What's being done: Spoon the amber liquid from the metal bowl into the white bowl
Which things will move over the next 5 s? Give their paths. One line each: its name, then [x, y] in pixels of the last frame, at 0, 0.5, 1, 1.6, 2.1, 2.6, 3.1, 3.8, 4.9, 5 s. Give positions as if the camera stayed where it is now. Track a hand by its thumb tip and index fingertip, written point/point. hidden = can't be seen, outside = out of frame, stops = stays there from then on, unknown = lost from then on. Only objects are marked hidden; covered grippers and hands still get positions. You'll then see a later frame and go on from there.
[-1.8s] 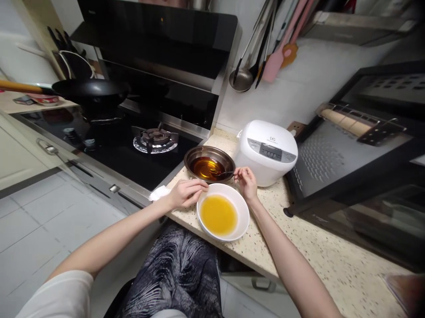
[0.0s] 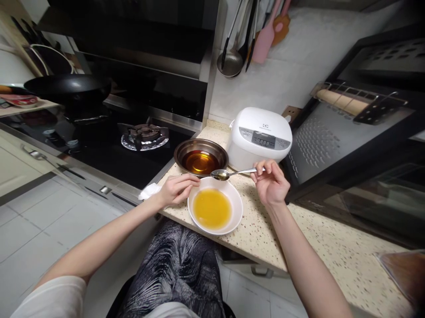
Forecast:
metal spoon: [236, 172] [235, 181] [236, 181] [225, 163] [218, 168] [218, 167] [221, 166] [231, 170] [235, 181] [235, 181]
right hand: [274, 161]/[270, 174] [264, 169]/[260, 181] [266, 170]/[257, 179] [250, 161]/[243, 168] [236, 163]/[231, 171] [238, 163]/[234, 170] [246, 162]/[243, 170] [264, 161]/[260, 171] [264, 175]/[256, 184] [267, 170]/[259, 180]

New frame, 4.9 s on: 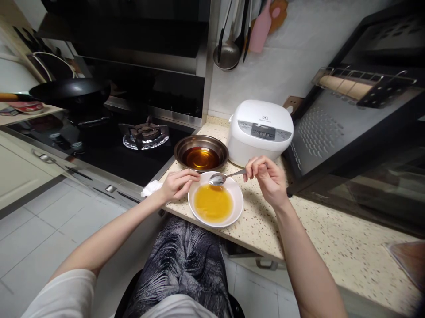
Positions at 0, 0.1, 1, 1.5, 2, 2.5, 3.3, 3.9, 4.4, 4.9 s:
metal spoon: [234, 174] [234, 174] [220, 161] [217, 163] [217, 162] [222, 159] [233, 160] [235, 171] [230, 177] [231, 177]
right hand: [261, 166]/[255, 176] [265, 160]/[258, 172] [239, 157]/[234, 164] [233, 158]/[229, 166] [237, 158]/[233, 165] [247, 155]/[243, 164] [270, 153]/[265, 165] [273, 155]/[269, 169] [256, 165]/[251, 177] [256, 167]/[249, 176]

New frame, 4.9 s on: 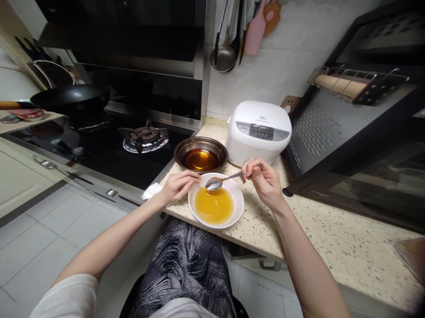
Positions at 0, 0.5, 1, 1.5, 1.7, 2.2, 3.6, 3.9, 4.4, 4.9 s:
metal spoon: [230, 178] [232, 169] [231, 161] [221, 159] [217, 162] [216, 164] [218, 160] [220, 161] [230, 163] [231, 171]
right hand: [255, 167]/[249, 176] [271, 153]/[262, 163] [262, 154]/[258, 158] [246, 154]/[240, 161] [238, 156]/[233, 162] [234, 157]/[229, 163] [243, 154]/[240, 161] [247, 154]/[244, 162] [263, 152]/[258, 162] [261, 154]/[259, 165]

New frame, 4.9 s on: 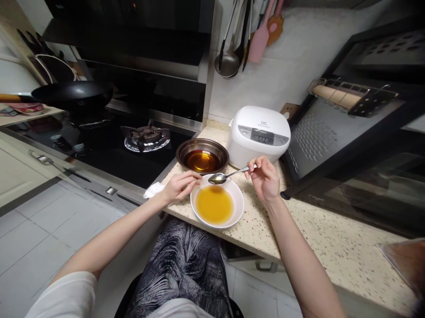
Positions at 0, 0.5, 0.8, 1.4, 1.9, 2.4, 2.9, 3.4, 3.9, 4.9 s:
metal spoon: [233, 173] [232, 179] [232, 178] [229, 173] [225, 164] [222, 165] [219, 166] [217, 165] [218, 163] [216, 161]
right hand: [263, 157]/[260, 169] [256, 166]/[251, 176] [258, 166]/[251, 175] [258, 158]/[255, 168] [249, 159]/[242, 167] [238, 161]/[233, 168] [232, 162]/[227, 169] [228, 164]/[224, 169] [227, 164]/[224, 171] [230, 163]/[228, 173]

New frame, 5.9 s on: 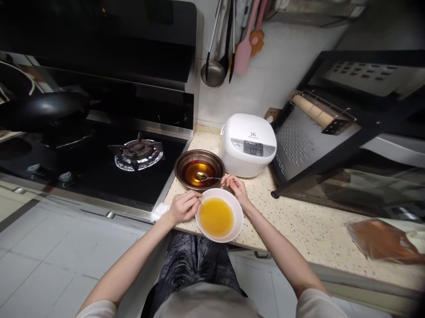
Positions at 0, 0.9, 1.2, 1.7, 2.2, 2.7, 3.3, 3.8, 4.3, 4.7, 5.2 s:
metal spoon: [213, 178] [225, 179] [232, 180] [234, 189] [238, 194] [234, 194] [234, 183] [221, 174] [219, 176] [219, 176] [214, 179]
right hand: [230, 179]/[228, 187] [250, 177]/[247, 188] [263, 176]/[258, 188] [263, 181]/[261, 193] [259, 188]/[258, 200] [258, 188]/[255, 197] [262, 172]/[256, 178] [234, 176]/[229, 182] [230, 178]/[227, 184] [229, 179]/[227, 186] [232, 177]/[230, 185]

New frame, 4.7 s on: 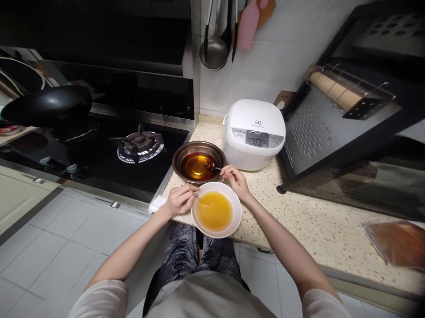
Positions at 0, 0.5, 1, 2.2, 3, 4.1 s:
metal spoon: [217, 169] [212, 172] [216, 172] [225, 184] [225, 186] [218, 165]
right hand: [228, 172]/[226, 179] [231, 170]/[229, 178] [239, 169]/[236, 177] [252, 172]/[252, 183] [246, 180]/[246, 190] [237, 166]/[233, 172]

